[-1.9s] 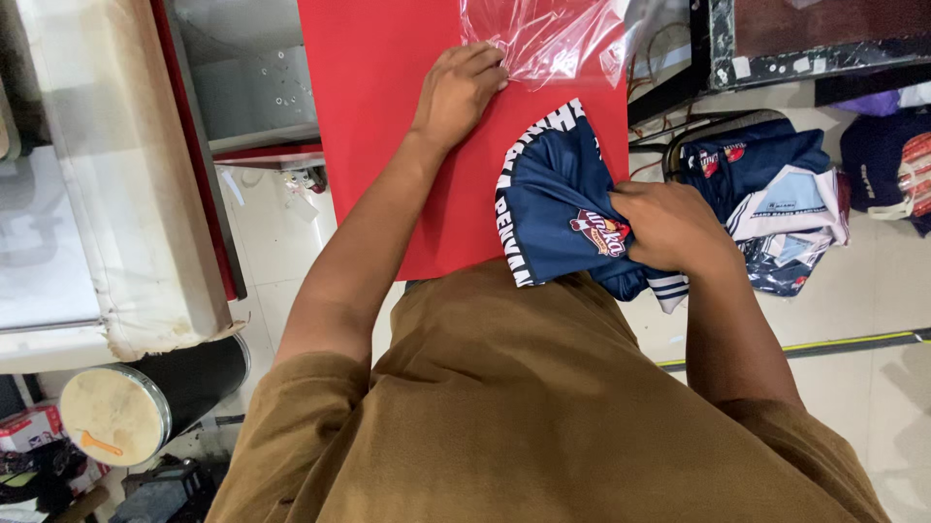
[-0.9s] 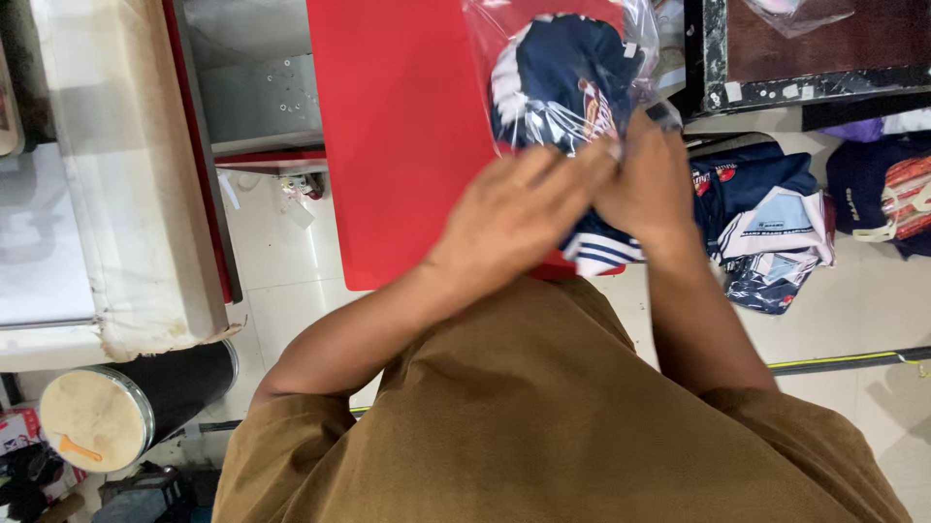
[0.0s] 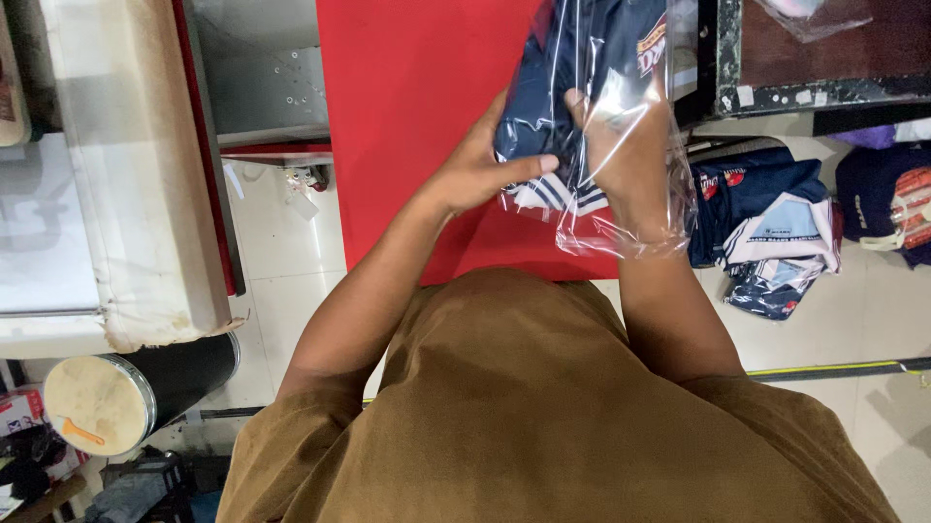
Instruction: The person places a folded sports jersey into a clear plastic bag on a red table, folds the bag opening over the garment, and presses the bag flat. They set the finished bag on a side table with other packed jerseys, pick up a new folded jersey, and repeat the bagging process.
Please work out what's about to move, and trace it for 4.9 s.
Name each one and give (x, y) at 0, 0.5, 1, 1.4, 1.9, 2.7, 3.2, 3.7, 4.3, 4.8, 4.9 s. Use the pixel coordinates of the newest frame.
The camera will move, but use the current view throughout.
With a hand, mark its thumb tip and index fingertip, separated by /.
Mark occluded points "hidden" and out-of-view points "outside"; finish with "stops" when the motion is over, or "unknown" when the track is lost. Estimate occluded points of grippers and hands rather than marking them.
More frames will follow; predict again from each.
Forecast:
navy jersey with white striped collar: (582, 94) (550, 85) (543, 110) (547, 109) (556, 105) (551, 113) (550, 109) (549, 92) (549, 99) (526, 103) (530, 117)
clear plastic bag: (604, 123) (587, 120) (557, 130) (551, 123) (555, 132) (552, 137) (555, 136) (555, 116) (552, 118) (527, 114) (530, 121)
left hand: (547, 167)/(528, 82) (563, 213)/(568, 193) (543, 245)/(506, 195) (519, 225)/(504, 217) (489, 249)/(483, 257) (479, 246)/(471, 257) (474, 243)/(467, 248) (497, 180)/(501, 200) (511, 176)/(510, 159) (524, 134)/(512, 122) (467, 167)/(449, 149)
right hand: (573, 107)/(601, 89) (540, 52)/outside (618, 117)/(634, 69) (518, 163)/(519, 116) (510, 205)/(520, 146) (578, 211)/(562, 185) (568, 207)/(557, 173) (501, 113)/(547, 32) (502, 128)/(507, 47) (538, 80)/(502, 72) (536, 97)/(503, 92)

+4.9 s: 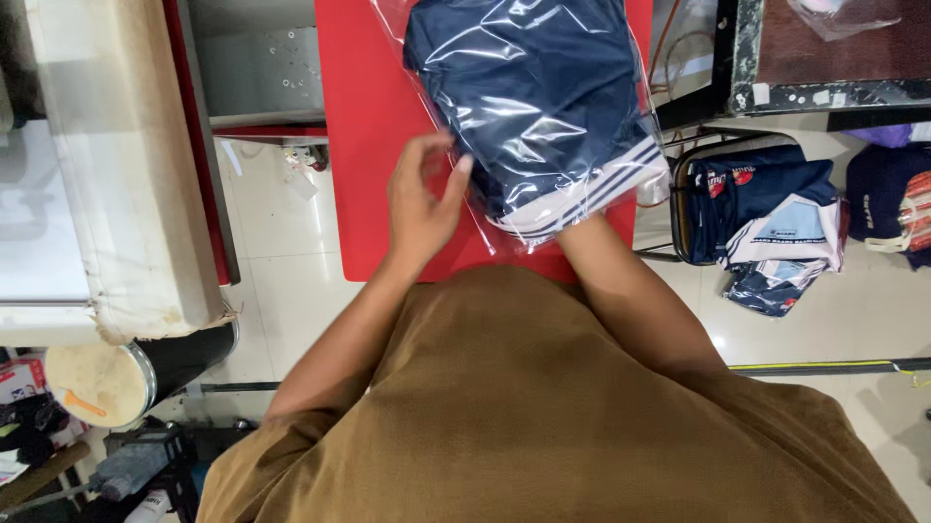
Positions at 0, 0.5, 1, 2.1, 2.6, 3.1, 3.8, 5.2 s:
navy jersey with white striped collar: (535, 109) (527, 93) (528, 102) (535, 120) (549, 119) (490, 67) (520, 88) (503, 101)
clear plastic bag: (535, 113) (531, 110) (528, 120) (538, 136) (550, 132) (519, 79) (530, 110) (516, 126)
left hand: (468, 161)/(450, 141) (471, 176)/(477, 188) (470, 202)/(475, 210) (463, 218)/(463, 226) (302, 160)/(313, 168) (286, 92)/(300, 107) (434, 174)/(435, 176) (421, 196)/(429, 179)
right hand: (542, 89)/(508, 81) (512, 48)/(477, 49) (573, 193)/(594, 167) (635, 185)/(671, 165) (792, 77)/(839, 65) unknown

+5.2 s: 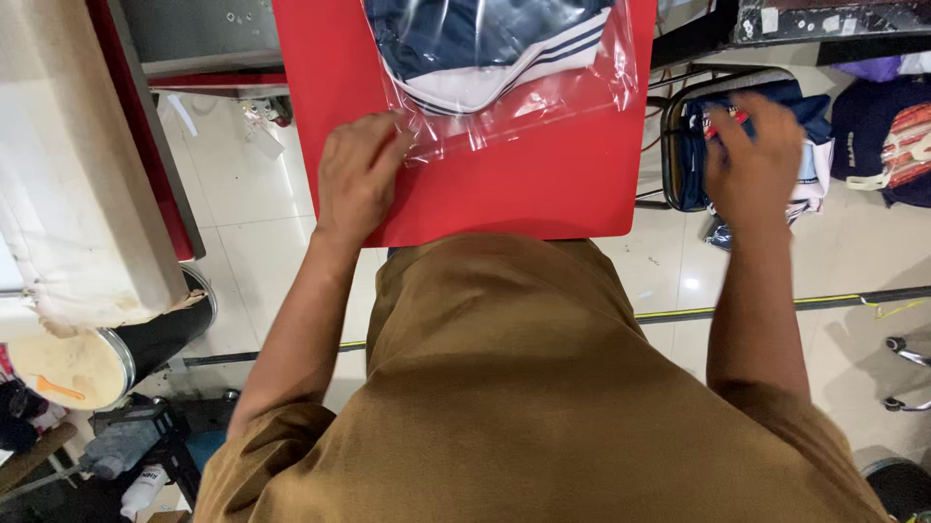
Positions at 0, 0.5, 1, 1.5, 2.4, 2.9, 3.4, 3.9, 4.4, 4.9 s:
navy jersey with white striped collar: (487, 36) (499, 43) (503, 41) (500, 39) (492, 29) (491, 2) (522, 68) (510, 67) (516, 67) (510, 58)
clear plastic bag: (502, 65) (505, 63) (509, 60) (504, 48) (496, 37) (499, 13) (522, 68) (510, 67) (516, 67) (510, 58)
left hand: (401, 151)/(408, 131) (419, 156)/(427, 142) (441, 152)/(434, 141) (412, 114)/(415, 119) (531, 115)/(548, 63) (502, 65)/(514, 44) outside (522, 48)/outside (519, 55)/outside (514, 36)/outside
right hand: (718, 156)/(719, 132) (645, 92)/(638, 86) (637, 96)/(644, 93) (643, 56)/(652, 64) (619, 40)/(634, 42) (621, 20)/(642, 11) (636, 39)/outside (518, 86)/outside (519, 87)/(560, 10) (522, 66)/outside

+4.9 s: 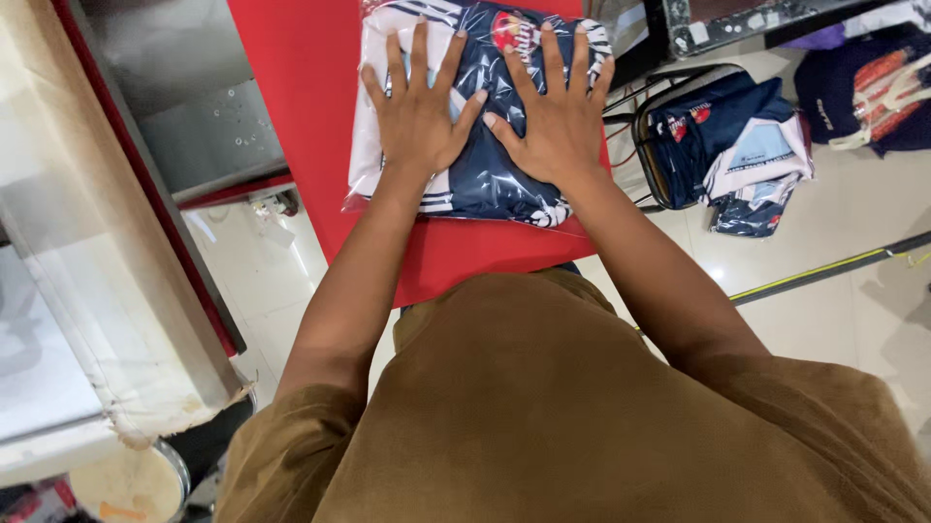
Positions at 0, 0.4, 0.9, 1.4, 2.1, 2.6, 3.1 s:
navy jersey with white striped collar: (480, 116) (482, 126) (479, 134) (710, 163) (784, 191) (757, 194) (757, 194)
clear plastic bag: (480, 116) (479, 126) (476, 131) (710, 163) (784, 191) (757, 194) (757, 194)
left hand: (480, 97)/(457, 36) (391, 133)/(351, 101) (472, 113)/(470, 93) (707, 123)/(705, 86) (688, 88)/(695, 75) (652, 61)/(654, 54) outside
right hand: (492, 120)/(514, 51) (568, 152)/(603, 115) (567, 184)/(586, 123) (794, 177)/(839, 147) (859, 187)/(887, 190) outside outside

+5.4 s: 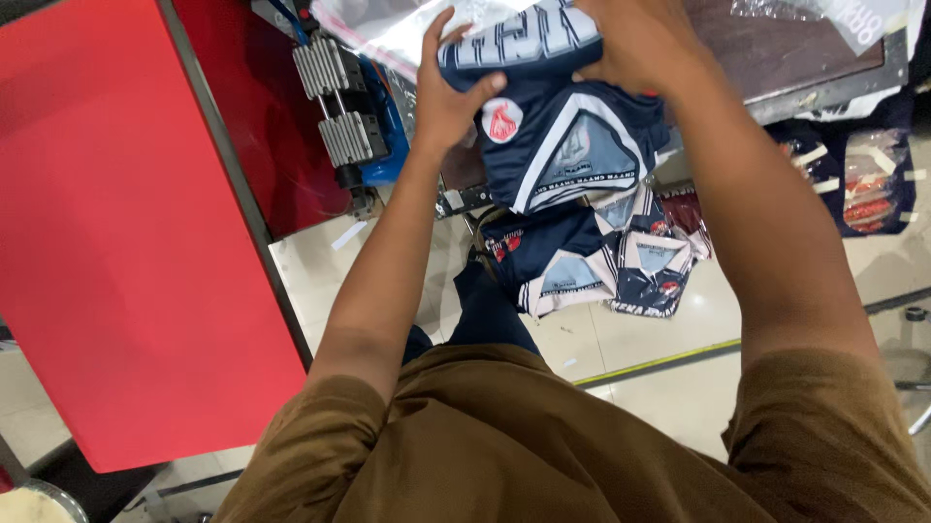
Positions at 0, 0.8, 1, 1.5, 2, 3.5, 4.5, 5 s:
navy jersey with round red-white badges: (567, 116) (586, 103) (526, 125) (177, 289) (149, 324) (115, 340) stops
clear plastic bag: hidden hidden hidden hidden hidden (339, 34) (133, 280) (246, 226)
stack of folded jerseys: (575, 145) (357, 297) (299, 337) stops
left hand: (508, 86)/(467, 23) (538, 95)/(511, 60) (467, 120)/(446, 81) (181, 282)/(164, 262) (190, 303)/(188, 271) (260, 32)/outside (77, 457)/(80, 459) (180, 310)/(172, 302)

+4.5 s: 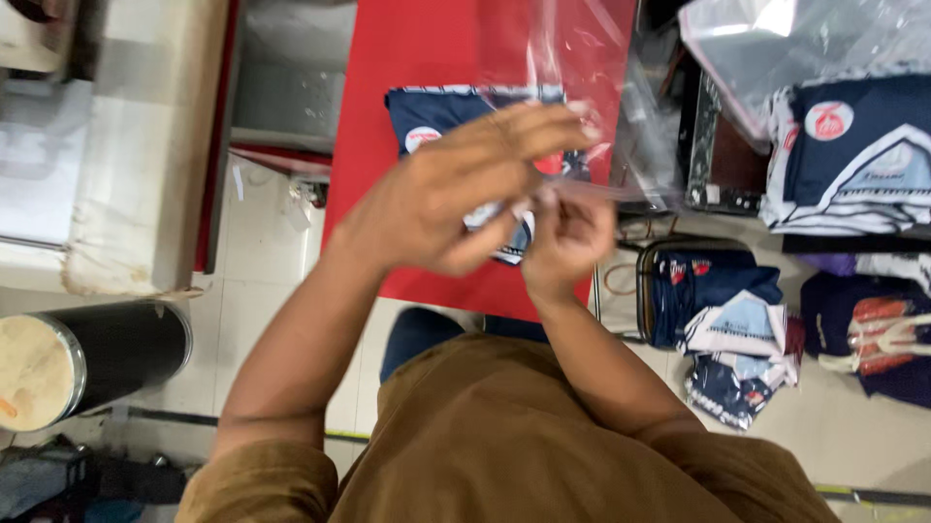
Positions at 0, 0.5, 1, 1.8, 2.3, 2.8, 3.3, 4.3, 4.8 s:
navy jersey with round red-white badges: (473, 138) (473, 138) (482, 176) (493, 176) (501, 164) (502, 165) (526, 268) (529, 192) (521, 125)
clear plastic bag: (575, 94) (543, 137) (512, 114) (500, 136) (500, 136) (489, 133) (486, 108) (491, 86) (502, 81)
left hand: (502, 202)/(509, 203) (488, 168)/(482, 159) (495, 148)/(497, 138) (466, 224)/(463, 205) (541, 298)/(538, 262) (451, 186)/(459, 171) (434, 158)/(453, 131) (449, 189)/(473, 154) (524, 238)/(568, 208)
right hand: (549, 192)/(566, 190) (525, 193)/(529, 197) (574, 179)/(581, 175) (565, 194)/(562, 182) (497, 233)/(541, 182) (532, 232)/(548, 183) (601, 334)/(577, 266) (565, 233)/(587, 179) (545, 201)/(586, 148)

